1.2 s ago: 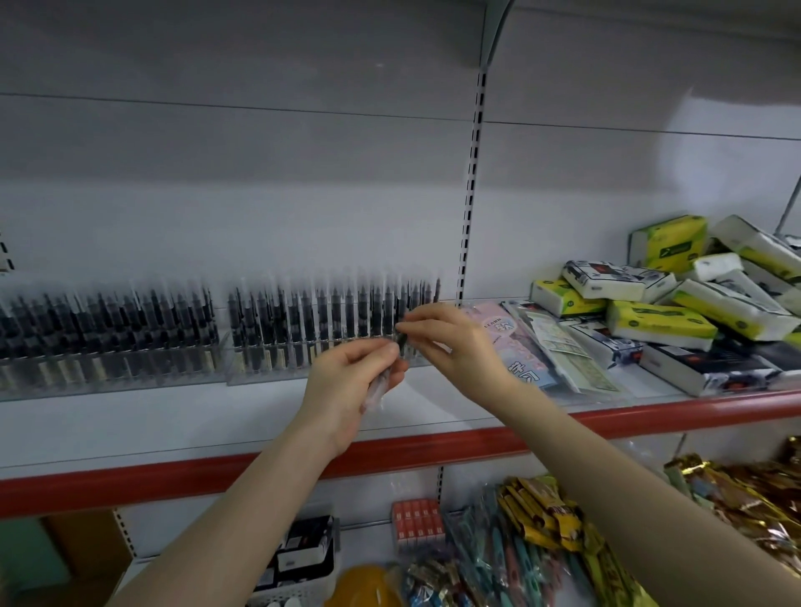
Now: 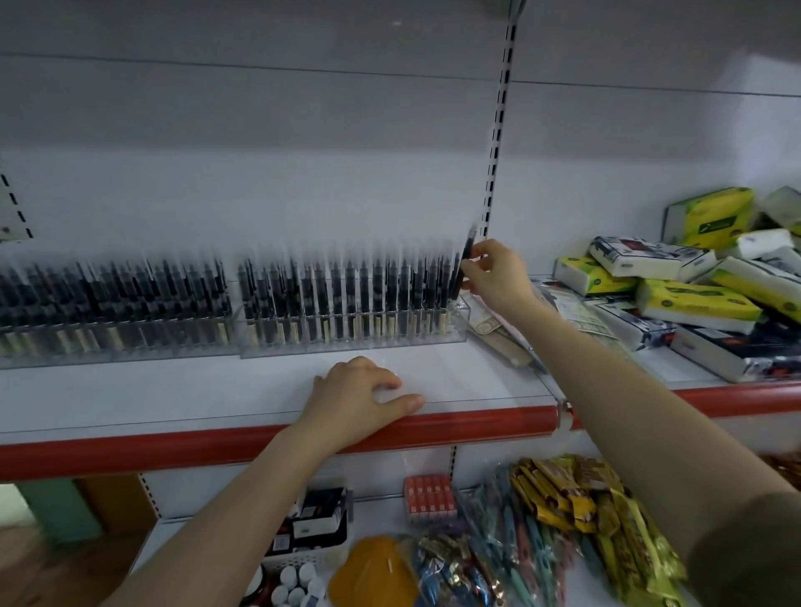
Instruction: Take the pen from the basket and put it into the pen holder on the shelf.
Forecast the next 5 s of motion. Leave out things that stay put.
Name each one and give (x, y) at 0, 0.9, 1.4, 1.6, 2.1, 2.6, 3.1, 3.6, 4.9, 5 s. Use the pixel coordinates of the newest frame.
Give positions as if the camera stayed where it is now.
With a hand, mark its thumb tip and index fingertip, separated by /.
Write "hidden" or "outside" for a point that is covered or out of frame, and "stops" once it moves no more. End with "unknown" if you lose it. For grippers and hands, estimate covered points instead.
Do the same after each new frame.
black pen with clear cap: (464, 260) (457, 283) hidden hidden hidden hidden hidden hidden hidden hidden
black pen with clear cap: hidden hidden hidden hidden outside outside outside outside (479, 257) (475, 253)
left hand: (420, 397)/(402, 383) (422, 396)/(402, 383) (310, 485)/(319, 482) outside outside outside outside outside (380, 430)/(364, 377) (379, 430)/(364, 377)
right hand: (466, 260)/(467, 257) (460, 289)/(464, 287) (354, 393)/(341, 416) outside outside outside outside outside (493, 234)/(499, 226) (489, 231)/(493, 225)

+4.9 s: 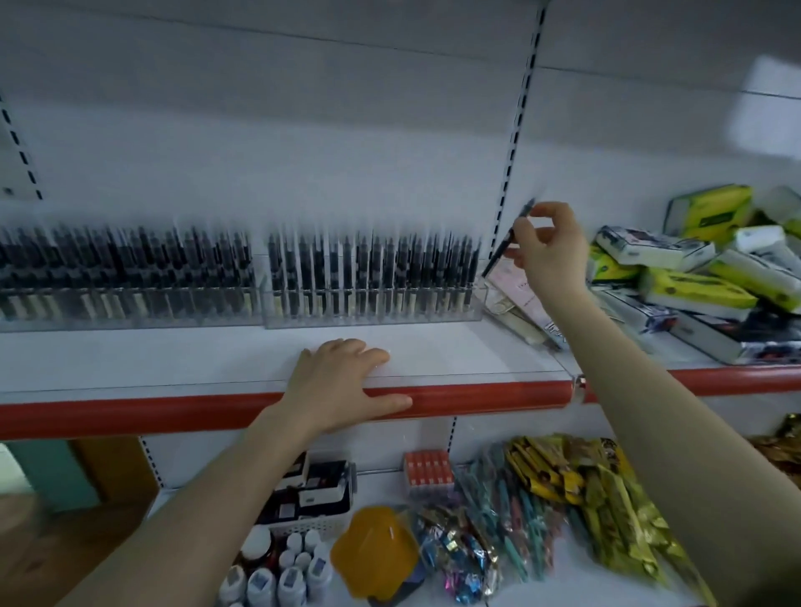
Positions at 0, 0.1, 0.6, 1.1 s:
black pen with clear cap: (511, 237) (505, 233) (479, 259) (478, 265)
right hand: (523, 216)/(528, 208) (517, 213)/(520, 207) (483, 245)/(485, 240) (480, 254)/(484, 250)

